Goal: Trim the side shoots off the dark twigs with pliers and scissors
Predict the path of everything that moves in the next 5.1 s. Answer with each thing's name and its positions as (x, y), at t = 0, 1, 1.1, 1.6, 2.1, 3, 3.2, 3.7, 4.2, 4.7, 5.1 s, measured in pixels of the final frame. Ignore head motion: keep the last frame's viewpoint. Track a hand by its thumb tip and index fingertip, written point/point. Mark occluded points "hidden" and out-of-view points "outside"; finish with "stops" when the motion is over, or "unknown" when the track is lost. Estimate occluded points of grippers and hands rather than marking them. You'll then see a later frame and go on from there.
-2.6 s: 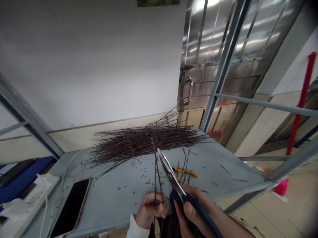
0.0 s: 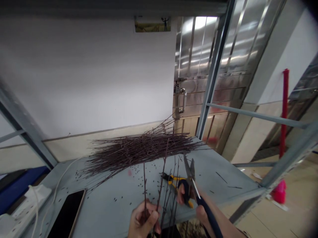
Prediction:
dark-handled scissors: hidden (180, 206) (177, 211) (184, 194) (181, 185) (171, 165) (163, 162) (162, 161) (170, 188) (166, 191) (168, 192)
small bunch of dark twigs: (153, 197) (146, 192) (146, 193) (152, 199) (151, 198) (152, 204) (150, 202) (148, 205) (141, 203) stops
left hand: (156, 210)/(157, 215) (146, 221)/(149, 222) (145, 221)/(150, 222) (154, 202)/(155, 204) (154, 204)/(154, 204) (154, 199)/(153, 200) (150, 200)/(150, 197) (146, 216)/(140, 204) (141, 202)/(134, 197) (144, 206)/(136, 199) (143, 205)/(133, 199)

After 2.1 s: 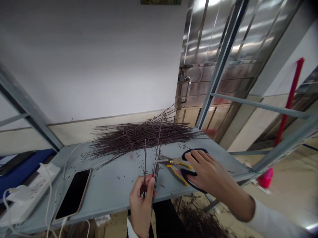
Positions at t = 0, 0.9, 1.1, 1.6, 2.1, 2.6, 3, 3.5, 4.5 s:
dark-handled scissors: (180, 165) (172, 147) (165, 144) (164, 144) (169, 168) (165, 170) (167, 171) (185, 162) (165, 174)
small bunch of dark twigs: (152, 175) (153, 179) (151, 178) (149, 181) (143, 179) (144, 179) (143, 179) (142, 178) (145, 188)
left hand: (155, 178)/(154, 180) (156, 175)/(154, 177) (152, 176)/(151, 175) (147, 189)/(141, 181) (144, 178)/(136, 174) (146, 181)/(138, 175) (145, 180)/(136, 176) (143, 178)/(135, 175) (142, 201)/(140, 187)
right hand: (182, 167)/(184, 161) (159, 156)/(167, 155) (153, 151)/(160, 151) (154, 147)/(161, 149) (163, 175)/(168, 166) (164, 175)/(169, 171) (167, 173)/(172, 174) (176, 167)/(184, 169) (153, 180)/(158, 181)

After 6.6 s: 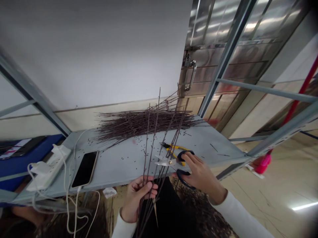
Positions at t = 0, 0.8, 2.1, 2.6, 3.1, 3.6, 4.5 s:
dark-handled scissors: (177, 165) (186, 160) (184, 154) (190, 154) (167, 155) (173, 149) (171, 163)
small bunch of dark twigs: (153, 167) (151, 165) (151, 160) (150, 160) (148, 155) (148, 157) (148, 160)
left hand: (153, 182)/(152, 179) (151, 182)/(148, 179) (147, 184)/(144, 179) (147, 182)/(145, 177) (146, 171)/(145, 163) (148, 175)/(147, 170) (149, 175)/(148, 171)
right hand: (177, 169)/(179, 162) (183, 160)/(188, 161) (181, 154)/(187, 152) (180, 157)/(186, 160) (152, 161)/(160, 162) (158, 153)/(165, 154) (166, 169)/(169, 163)

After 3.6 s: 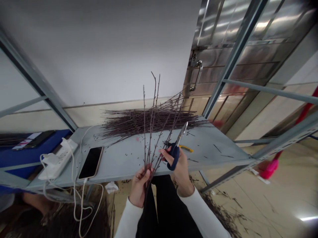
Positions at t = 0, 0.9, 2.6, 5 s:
dark-handled scissors: (176, 147) (174, 161) (206, 152) (199, 149)
left hand: (151, 170)/(150, 165) (152, 170)/(151, 166) (148, 173)/(149, 169) (143, 223)/(145, 212)
right hand: (162, 149)/(169, 151) (168, 166)/(172, 160) (203, 151)/(208, 156) (165, 220)/(156, 209)

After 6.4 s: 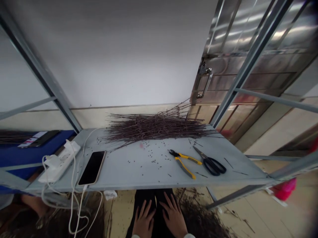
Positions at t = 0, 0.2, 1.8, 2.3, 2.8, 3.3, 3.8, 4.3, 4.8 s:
left hand: (149, 221)/(157, 209) (151, 205)/(158, 196) unknown
right hand: (166, 212)/(159, 203) (164, 202)/(158, 200) (132, 133)/(132, 134) (142, 107)/(141, 109) (146, 135)/(144, 131) (147, 138)/(146, 136) (157, 142)/(154, 142) (191, 127)/(190, 128) (163, 124)/(162, 122)

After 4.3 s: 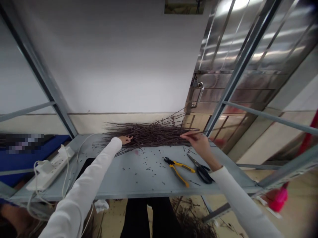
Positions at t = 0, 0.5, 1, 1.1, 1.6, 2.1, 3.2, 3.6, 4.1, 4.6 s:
single dark twig: hidden hidden hidden hidden (144, 123) (138, 112) (142, 122) (139, 115) hidden hidden
left hand: (131, 143)/(132, 140) (132, 144)/(132, 140) (132, 144)/(132, 140) (132, 144)/(132, 140) (132, 143)/(132, 140) (129, 137)/(128, 134) (147, 146)/(151, 135) (145, 146)/(150, 135) (119, 128)/(124, 125) (131, 132)/(134, 130)
right hand: (184, 135)/(183, 136) (159, 132)/(158, 129) (158, 144)/(160, 142) (158, 145)/(160, 142) (162, 129)/(163, 129) (162, 123)/(161, 124) (156, 129)/(158, 129) (157, 127)/(159, 127) (155, 141)/(158, 139) (143, 148)/(141, 145)

